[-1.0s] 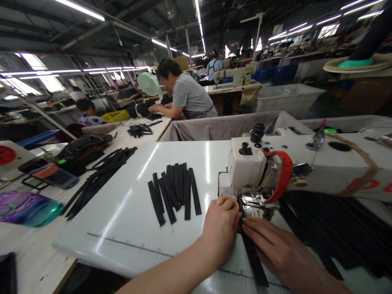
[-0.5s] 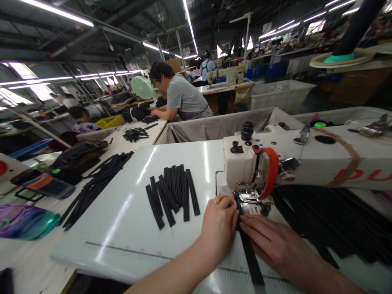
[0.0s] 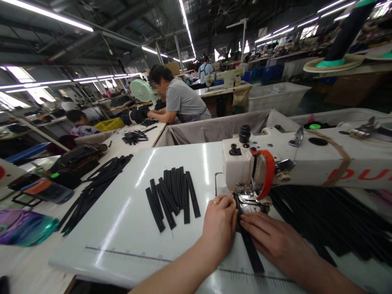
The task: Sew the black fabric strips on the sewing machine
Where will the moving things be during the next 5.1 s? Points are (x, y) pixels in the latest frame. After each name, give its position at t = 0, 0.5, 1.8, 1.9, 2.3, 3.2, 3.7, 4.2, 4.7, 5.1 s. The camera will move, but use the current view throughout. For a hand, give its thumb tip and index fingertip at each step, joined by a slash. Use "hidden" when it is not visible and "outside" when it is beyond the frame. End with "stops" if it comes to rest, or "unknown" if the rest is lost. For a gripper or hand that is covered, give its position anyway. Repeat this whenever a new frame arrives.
black fabric strip: (247, 240) (241, 220) (238, 203) (237, 202) (237, 204) (204, 216) (201, 222) stops
left hand: (235, 210)/(241, 211) (235, 208)/(241, 207) (237, 208)/(241, 204) (238, 207)/(242, 202) (246, 218)/(246, 209) (205, 201)/(209, 208) (205, 200)/(207, 201) (210, 206)/(210, 206) stops
right hand: (253, 229)/(240, 224) (258, 230)/(243, 230) (252, 216)/(240, 207) (252, 216)/(239, 207) (250, 221)/(241, 210) (210, 223)/(207, 242) (209, 235)/(202, 249) (206, 237)/(209, 245) (200, 239)/(212, 245) (201, 236)/(217, 245)

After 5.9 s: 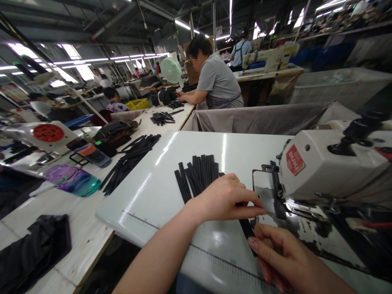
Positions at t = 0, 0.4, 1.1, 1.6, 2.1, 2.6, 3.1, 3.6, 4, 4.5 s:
black fabric strip: (246, 226) (244, 228) (278, 239) (370, 277) (239, 240) (283, 203) (282, 205) (273, 216) (255, 193) (304, 252)
left hand: (265, 214)/(259, 209) (263, 212)/(255, 207) (233, 201)/(226, 194) outside/(352, 276) (268, 196)/(250, 195) (270, 199)/(275, 199) (278, 195)/(288, 200) (267, 208)/(278, 218) (251, 194)/(250, 197) (302, 225)/(277, 215)
right hand: (242, 242)/(260, 256) (243, 246)/(258, 255) (295, 248)/(284, 242) outside outside outside (309, 240)/(288, 234) (309, 239)/(289, 234) (307, 242)/(291, 234) (338, 262)/(292, 241)

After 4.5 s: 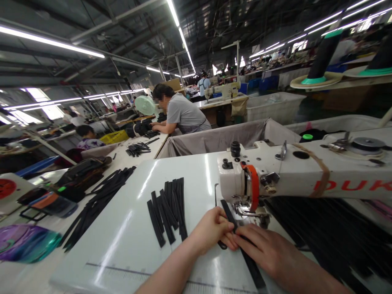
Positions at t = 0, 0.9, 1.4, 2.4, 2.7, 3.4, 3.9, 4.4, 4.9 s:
black fabric strip: (243, 245) (247, 255) (243, 240) (237, 214) (237, 213) (237, 211) (229, 206) (184, 185) (191, 200)
black fabric strip: hidden hidden hidden hidden hidden hidden hidden (304, 237) (250, 266)
left hand: (240, 222)/(229, 220) (234, 219)/(241, 220) (236, 217)/(241, 222) (236, 217)/(242, 219) (236, 218)/(242, 218) (235, 218)/(239, 214) (228, 208)/(235, 208) (209, 200)/(211, 205) (243, 230)/(241, 234)
right hand: (256, 244)/(234, 238) (260, 244)/(237, 234) (259, 240)/(237, 229) (253, 224)/(240, 217) (254, 225)/(239, 215) (252, 225)/(238, 216) (264, 229)/(249, 222) (307, 235)/(304, 233) unknown

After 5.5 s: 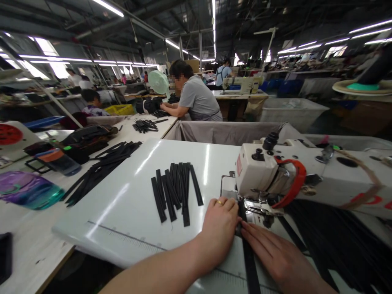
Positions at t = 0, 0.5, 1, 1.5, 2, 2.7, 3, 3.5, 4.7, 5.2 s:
black fabric strip: (249, 257) (251, 258) (249, 256) (249, 257) (250, 251) (245, 222) (244, 211) (244, 208) (243, 206) (227, 192)
pile of short black fabric strips: (172, 189) (172, 189) (172, 189) (172, 189) (172, 189) (172, 189) (172, 189) (172, 189) (147, 179) (141, 179)
left hand: (242, 217)/(240, 213) (238, 219)/(244, 214) (238, 217)/(246, 212) (237, 217)/(247, 213) (245, 222)/(244, 211) (241, 211)/(244, 210) (242, 213)/(244, 214) (243, 213)/(245, 214) (176, 181)/(190, 173) (229, 196)/(225, 201)
right hand: (267, 246)/(244, 233) (266, 248)/(244, 233) (265, 245)/(245, 232) (264, 245)/(243, 231) (263, 241)/(243, 228) (261, 238)/(248, 240) (264, 230)/(246, 221) (263, 225)/(246, 214) (263, 227)/(246, 216) (259, 231)/(242, 220)

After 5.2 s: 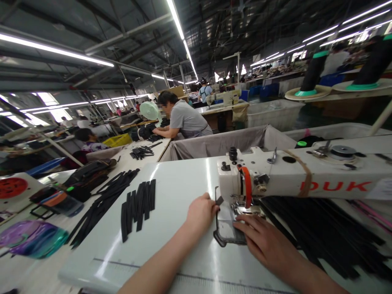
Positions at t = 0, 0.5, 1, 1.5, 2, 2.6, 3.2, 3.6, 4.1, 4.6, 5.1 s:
black fabric strip: (219, 202) (241, 249) (242, 247) (240, 237) (237, 220) (236, 214) (236, 214) (235, 212) (187, 189) (177, 202) (177, 202)
black fabric strip: hidden hidden hidden hidden hidden hidden hidden hidden (303, 234) (243, 245) (241, 263)
left hand: (220, 205)/(219, 211) (233, 223)/(237, 217) (236, 220)/(236, 219) (233, 219)/(238, 219) (234, 221)/(238, 220) (234, 220)/(238, 217) (235, 217)/(236, 214) (231, 216)/(236, 215) (207, 195)/(208, 203) (234, 229)/(241, 246) (233, 220)/(237, 225)
right hand: (250, 234)/(234, 226) (245, 235)/(233, 228) (246, 233)/(234, 226) (247, 235)/(235, 230) (246, 234)/(239, 235) (245, 224)/(235, 217) (246, 226)/(236, 217) (259, 226)/(250, 221) (295, 221)/(293, 219) (277, 256)/(253, 241) (250, 251)/(228, 247)

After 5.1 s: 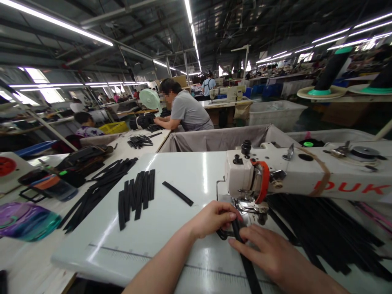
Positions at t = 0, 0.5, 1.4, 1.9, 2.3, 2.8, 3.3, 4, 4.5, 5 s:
black fabric strip: (245, 257) (245, 255) (245, 252) (242, 232) (238, 218) (237, 208) (237, 208) (221, 186) (242, 232) (242, 238)
left hand: (238, 215)/(241, 220) (238, 212)/(239, 219) (233, 209)/(237, 218) (234, 209)/(237, 215) (234, 210)/(237, 216) (236, 211)/(237, 216) (236, 211)/(238, 217) (221, 191)/(221, 191) (236, 222)/(239, 219) (244, 232)/(242, 222)
right hand: (255, 246)/(232, 242) (256, 237)/(235, 223) (253, 230)/(234, 218) (255, 230)/(240, 230) (252, 229)/(241, 230) (254, 222)/(239, 215) (253, 222)/(238, 215) (253, 223)/(239, 216) (250, 231)/(241, 230) (250, 239)/(247, 244)

